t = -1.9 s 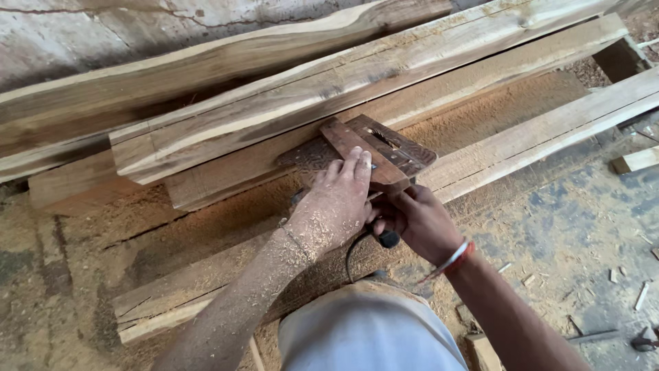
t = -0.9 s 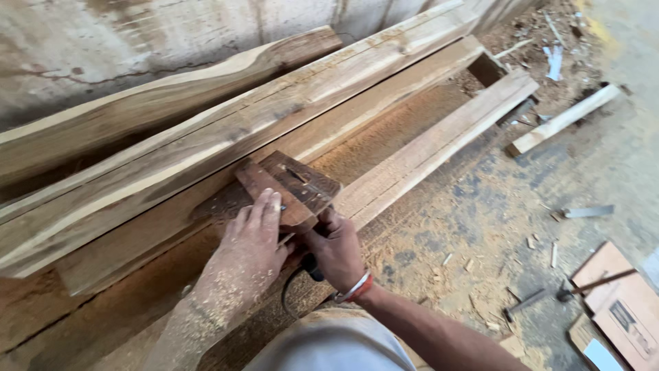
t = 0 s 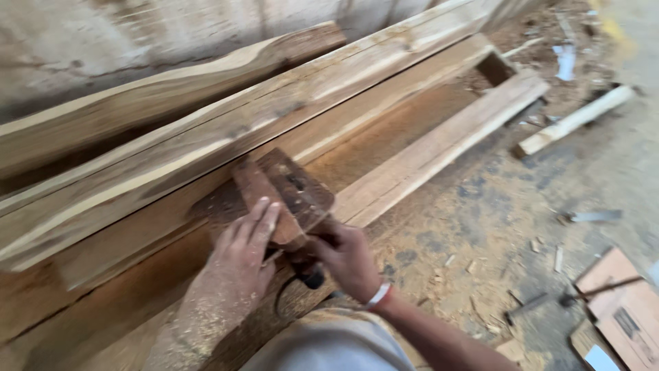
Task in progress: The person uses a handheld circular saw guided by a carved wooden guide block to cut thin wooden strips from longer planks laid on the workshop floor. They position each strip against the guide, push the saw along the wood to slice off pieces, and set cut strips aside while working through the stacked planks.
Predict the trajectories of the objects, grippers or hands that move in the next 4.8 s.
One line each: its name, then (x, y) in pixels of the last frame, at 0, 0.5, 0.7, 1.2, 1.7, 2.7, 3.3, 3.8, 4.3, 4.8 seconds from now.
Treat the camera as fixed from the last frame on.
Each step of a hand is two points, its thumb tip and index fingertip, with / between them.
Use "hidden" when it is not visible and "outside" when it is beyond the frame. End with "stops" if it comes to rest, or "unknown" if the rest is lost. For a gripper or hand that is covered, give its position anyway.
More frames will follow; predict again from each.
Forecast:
circular saw with patterned wooden guide plate: (268, 204) (260, 227) (255, 233) (266, 250) (275, 257) (271, 262) (272, 264) (246, 300) (252, 296) (255, 300)
left hand: (273, 264)/(274, 198) (269, 299)/(263, 233) (266, 316)/(255, 248) (258, 315)/(250, 262) (246, 316)/(249, 266) (244, 324)/(238, 276) (251, 327)/(236, 284) (186, 366)/(171, 323) (192, 362)/(177, 322) outside/(195, 331)
right hand: (309, 241)/(301, 235) (351, 148)/(344, 152) (306, 156)/(297, 157) (270, 180)/(266, 188) (282, 185)/(267, 192) (273, 178)/(260, 196) (280, 184)/(264, 205) (282, 203)/(255, 230) (290, 204)/(257, 223) (283, 193)/(255, 237)

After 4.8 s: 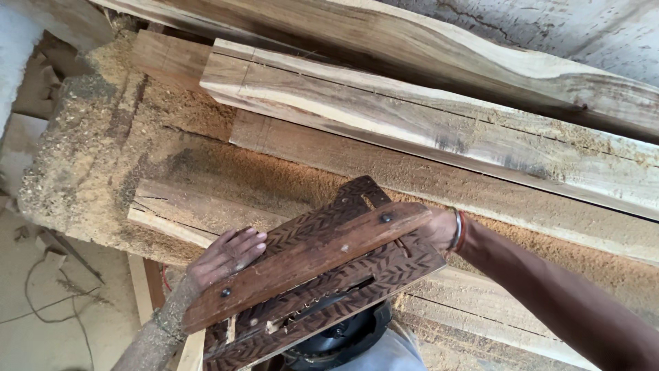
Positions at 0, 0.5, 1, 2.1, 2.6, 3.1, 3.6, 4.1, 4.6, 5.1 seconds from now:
circular saw with patterned wooden guide plate: (319, 273) (320, 274) (324, 279) (352, 251) (372, 255) (396, 262) (406, 265) (402, 265) (386, 259) (391, 264)
left hand: (237, 257)/(267, 240) (239, 262)/(262, 243) (241, 273)/(263, 244) (291, 284)/(305, 242) (304, 282)/(333, 240) (343, 281)/(370, 250) (363, 343)/(392, 258) (373, 325)/(388, 256) (397, 226)/(401, 191) (420, 193)/(417, 181)
right hand: (427, 230)/(366, 228) (437, 234)/(378, 221) (415, 252)/(381, 224) (418, 201)/(409, 197) (487, 251)/(476, 240) outside/(476, 342) (488, 366)/(479, 342) (463, 350)/(464, 333) (399, 358)/(448, 344) (373, 322)/(418, 315)

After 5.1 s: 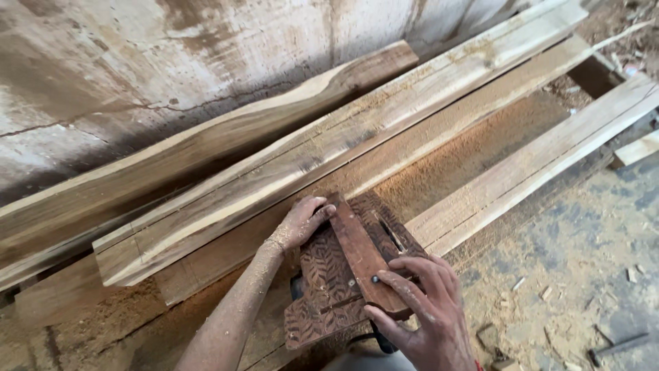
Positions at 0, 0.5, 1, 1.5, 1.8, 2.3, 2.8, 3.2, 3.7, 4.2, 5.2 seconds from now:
circular saw with patterned wooden guide plate: (355, 268) (356, 253) (361, 269) (369, 305) (368, 303) (359, 295) (338, 295) (336, 292) (334, 246) (340, 242) (376, 198)
left hand: (332, 208)/(327, 203) (334, 212)/(328, 209) (338, 222)/(328, 220) (335, 246)/(330, 233) (335, 244)/(337, 233) (329, 234)/(323, 239) (313, 237)/(316, 252) (314, 235)/(310, 254) (307, 195)/(298, 204) (307, 224)/(303, 220) (296, 235)/(308, 229)
right hand: (370, 311)/(383, 275) (375, 297)/(386, 269) (391, 313)/(400, 284) (410, 350)/(415, 318) (409, 352)/(418, 320) (470, 342)/(457, 300) (397, 361)/(408, 325) (389, 358)/(387, 335) (383, 302)/(388, 306) (380, 298)/(380, 291) (424, 303)/(418, 294)

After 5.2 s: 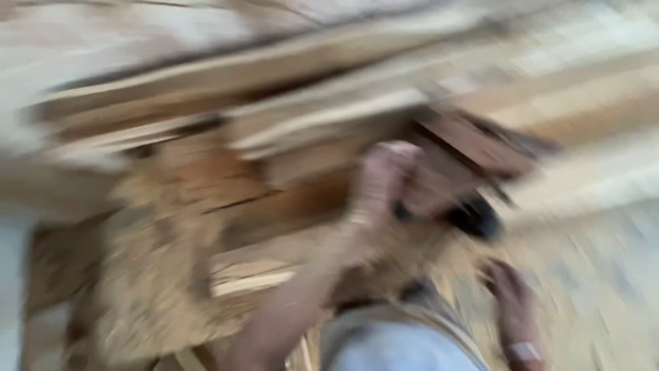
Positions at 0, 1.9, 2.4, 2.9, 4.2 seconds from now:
circular saw with patterned wooden guide plate: (468, 160) hidden hidden (441, 178) (441, 178)
thin light wooden strip: hidden (437, 276) (430, 280) (470, 294) (563, 220)
right hand: (497, 270)/(490, 262) (445, 285)/(446, 284) (435, 282)/(437, 281) (466, 301)/(470, 298) (557, 258)/(545, 258)

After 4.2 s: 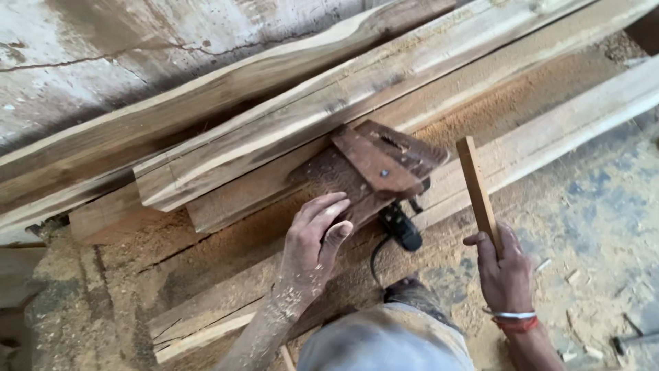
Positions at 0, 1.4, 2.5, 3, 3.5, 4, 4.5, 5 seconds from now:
circular saw with patterned wooden guide plate: (366, 173) (381, 210) (385, 228) (393, 230) (392, 232) (397, 231) stops
thin light wooden strip: (481, 201) (419, 162) (433, 192) (440, 212) (435, 213) (440, 218) (443, 217) (449, 219)
left hand: (352, 224)/(345, 201) (344, 166)/(336, 162) (356, 178)/(337, 141) (369, 194)/(327, 140) (364, 198)/(319, 149) (370, 198)/(328, 144) (371, 196)/(331, 139) (378, 202)/(337, 136)
right hand: (483, 237)/(475, 238) (441, 181)/(446, 162) (450, 236)/(455, 202) (465, 274)/(463, 235) (453, 308)/(480, 226) (454, 304)/(474, 234) (455, 304)/(475, 234) (457, 305)/(478, 239)

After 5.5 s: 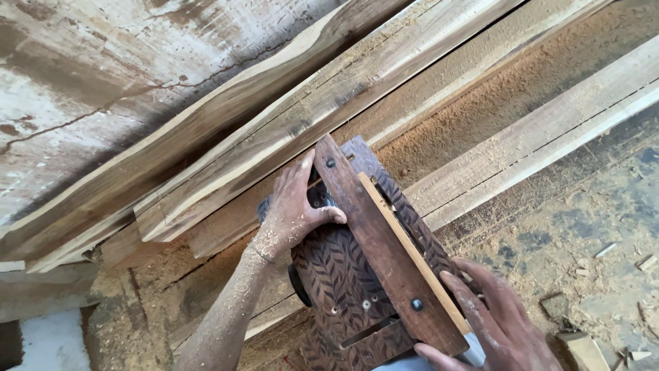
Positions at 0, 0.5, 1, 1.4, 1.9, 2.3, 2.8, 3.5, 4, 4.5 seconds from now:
circular saw with patterned wooden guide plate: (376, 256) (378, 259) (379, 259) (377, 258) (378, 263) (381, 262) (382, 258) (385, 258) stops
thin light wooden strip: (414, 253) (415, 257) (416, 258) (415, 256) (416, 264) (419, 263) (422, 260) (427, 261) (429, 265) (434, 266)
left hand: (351, 225)/(308, 148) (353, 233)/(309, 148) (354, 234)/(309, 148) (353, 235)/(309, 149) (359, 253)/(311, 151) (363, 252)/(312, 148) (364, 249)/(322, 148) (365, 250)/(328, 150) stops
right hand: (424, 347)/(451, 272) (422, 350)/(452, 276) (422, 355)/(453, 280) (530, 298)/(517, 249) (440, 237)/(423, 224) (437, 194)/(425, 186) (370, 153)/(355, 153) (364, 162)/(352, 157) (367, 160)/(353, 159) (372, 158)/(358, 157)

